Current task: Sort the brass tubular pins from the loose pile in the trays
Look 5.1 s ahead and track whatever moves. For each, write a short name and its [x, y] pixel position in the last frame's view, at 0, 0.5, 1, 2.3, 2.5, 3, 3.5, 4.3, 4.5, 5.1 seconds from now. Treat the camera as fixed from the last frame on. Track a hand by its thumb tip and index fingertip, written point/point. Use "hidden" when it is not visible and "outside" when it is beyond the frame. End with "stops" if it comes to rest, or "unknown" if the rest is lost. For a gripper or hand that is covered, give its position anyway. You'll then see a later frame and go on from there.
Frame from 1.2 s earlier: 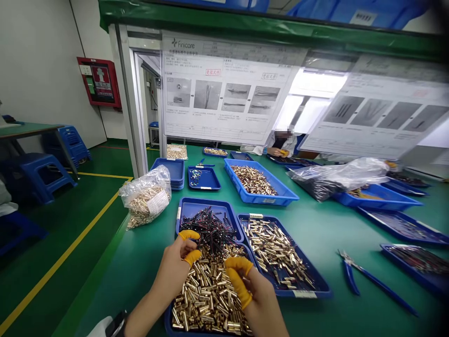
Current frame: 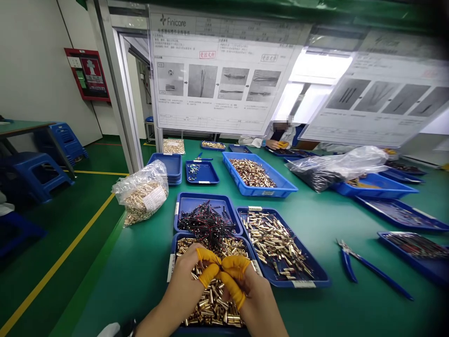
brass tubular pin: hidden hidden hidden [216, 266] [216, 268] [218, 270] [220, 273] [223, 285] [244, 259] hidden
short black and red wire: [220, 268] [220, 274] [232, 260] [222, 267] [222, 270] [222, 271] hidden hidden hidden hidden
left hand: [215, 264]/[220, 267] [213, 267]/[218, 271] [199, 290]/[223, 294] [213, 266]/[218, 263] [211, 269]/[219, 266] [212, 268]/[222, 268] [216, 275]/[221, 272] [209, 290]/[220, 293] [213, 275]/[214, 268] [214, 261]/[211, 250]
right hand: [221, 272]/[220, 272] [215, 280]/[222, 282] [228, 264]/[229, 266] [223, 273]/[222, 282] [222, 274]/[223, 285] [222, 271]/[220, 276] [228, 269]/[224, 272] [215, 289]/[221, 273] [246, 255]/[252, 253] [218, 273]/[217, 269]

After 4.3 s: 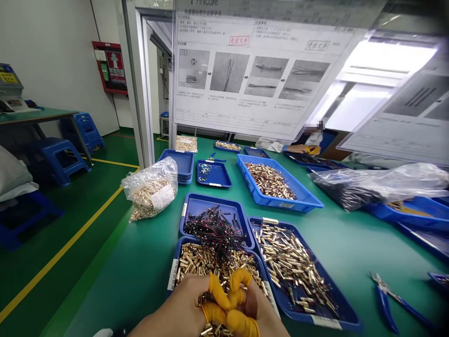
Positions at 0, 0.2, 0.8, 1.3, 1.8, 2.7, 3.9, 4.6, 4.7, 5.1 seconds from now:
brass tubular pin: [229, 307] [256, 281] hidden hidden hidden hidden hidden hidden hidden hidden
brass tubular pin: hidden hidden hidden hidden hidden hidden [221, 283] [222, 277] [223, 279] [227, 314]
short black and red wire: hidden hidden [222, 285] [226, 286] [227, 292] [236, 282] [229, 290] [232, 284] [233, 285] hidden
left hand: [212, 308]/[224, 315] [217, 291]/[219, 284] [219, 276]/[217, 262] [206, 261]/[207, 248] [217, 275]/[219, 279] [202, 292]/[219, 301] [223, 282]/[222, 282] [218, 280]/[219, 271] [219, 283]/[220, 274] [216, 305]/[223, 316]
right hand: [220, 313]/[226, 291] [258, 278]/[265, 275] [224, 291]/[222, 285] [225, 290]/[224, 287] [233, 298]/[233, 296] [236, 283]/[234, 292] [224, 293]/[223, 289] [237, 287]/[232, 286] [238, 288]/[232, 288] [216, 323]/[230, 317]

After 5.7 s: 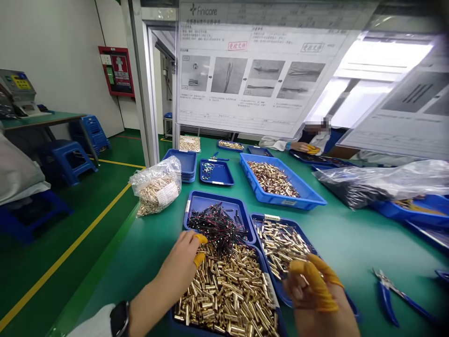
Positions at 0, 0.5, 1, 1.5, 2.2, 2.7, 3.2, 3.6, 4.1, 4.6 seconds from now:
brass tubular pin: hidden hidden hidden hidden [221, 262] [227, 268] [228, 274] [224, 268] [226, 270] [231, 275]
short black and red wire: hidden [226, 275] [226, 279] [237, 278] [231, 272] [234, 274] [234, 277] [231, 274] [233, 276] [238, 277]
left hand: [194, 260]/[207, 255] [223, 273]/[225, 270] [218, 269]/[224, 276] [214, 283]/[227, 297] [220, 262]/[224, 258] [224, 268]/[229, 267] [223, 273]/[231, 272] [219, 269]/[225, 263] [218, 271]/[227, 267] [220, 274]/[230, 273]
right hand: [296, 263]/[300, 256] [219, 287]/[223, 278] [227, 284]/[230, 288] [236, 280]/[239, 286] [232, 278]/[226, 272] [235, 275]/[232, 274] [233, 277]/[231, 280] [231, 278]/[231, 286] [232, 278]/[235, 291] [234, 277]/[233, 275]

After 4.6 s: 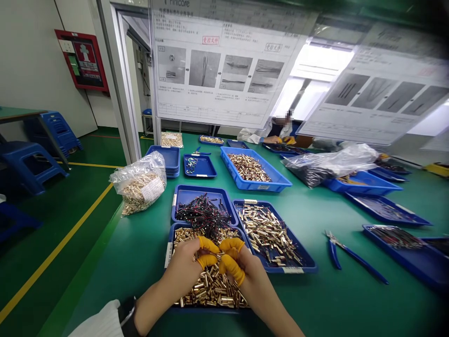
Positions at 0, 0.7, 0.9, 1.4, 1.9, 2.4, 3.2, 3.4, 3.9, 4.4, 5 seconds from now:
brass tubular pin: [220, 255] [214, 266] [213, 268] [218, 273] hidden hidden hidden hidden hidden hidden hidden
brass tubular pin: hidden hidden hidden hidden hidden hidden hidden hidden hidden [214, 251] [219, 260]
left hand: [210, 256]/[219, 253] [208, 268]/[213, 267] [210, 267]/[213, 268] [223, 272]/[222, 281] [185, 252]/[202, 260] [185, 257]/[201, 264] [208, 253]/[212, 256] [206, 249]/[210, 250] [183, 265]/[201, 269] [208, 252]/[217, 246] [208, 263]/[218, 267]
right hand: [222, 255]/[221, 254] [211, 269]/[218, 275] [205, 275]/[213, 272] [208, 279]/[210, 265] [257, 233]/[261, 221] [216, 268]/[209, 274] [214, 261]/[219, 270] [224, 248]/[221, 259] [218, 259]/[226, 259] [221, 257]/[215, 258] [217, 257]/[220, 260]

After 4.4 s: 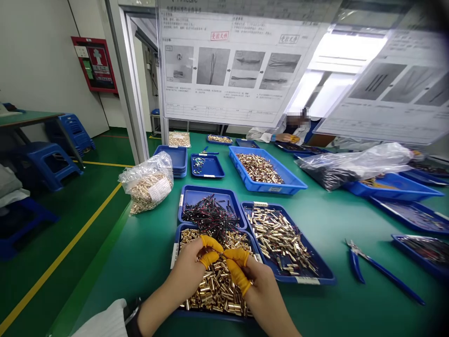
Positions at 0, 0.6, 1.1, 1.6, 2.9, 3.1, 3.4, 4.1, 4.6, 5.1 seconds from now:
brass tubular pin: [220, 255] [226, 265] [224, 264] [259, 243] hidden hidden hidden hidden hidden hidden
short black and red wire: hidden hidden hidden hidden [244, 237] [242, 238] [222, 252] [223, 252] [222, 256] [222, 257]
left hand: [214, 255]/[223, 249] [214, 267]/[224, 272] [228, 260]/[219, 262] [228, 276]/[227, 271] [212, 258]/[220, 260] [215, 254]/[223, 256] [215, 253]/[223, 249] [211, 244]/[216, 240] [212, 254]/[217, 248] [209, 254]/[220, 254]
right hand: [228, 262]/[221, 262] [224, 262]/[227, 265] [228, 259]/[225, 266] [261, 239]/[258, 237] [247, 242]/[242, 241] [246, 241]/[243, 243] [226, 258]/[226, 261] [225, 259]/[223, 253] [224, 259]/[224, 274] [223, 259]/[218, 266]

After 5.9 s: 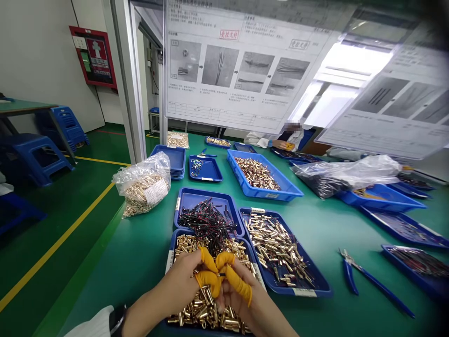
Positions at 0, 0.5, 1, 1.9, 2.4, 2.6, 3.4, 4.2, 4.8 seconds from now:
short black and red wire: hidden hidden hidden [215, 263] [215, 265] [216, 266] [219, 270] [221, 271] [222, 267]
left hand: [211, 274]/[214, 277] [225, 275]/[221, 285] [206, 300]/[221, 298] [209, 262]/[217, 263] [208, 258]/[211, 257] [204, 248]/[207, 250] [213, 269]/[217, 266] [210, 267]/[219, 277] [207, 263]/[210, 268]
right hand: [226, 266]/[215, 267] [213, 272]/[215, 272] [245, 234]/[241, 233] [216, 271]/[221, 269] [222, 265]/[217, 269] [219, 269]/[216, 264] [218, 272]/[213, 271] [217, 273]/[218, 270] [225, 268]/[223, 269]

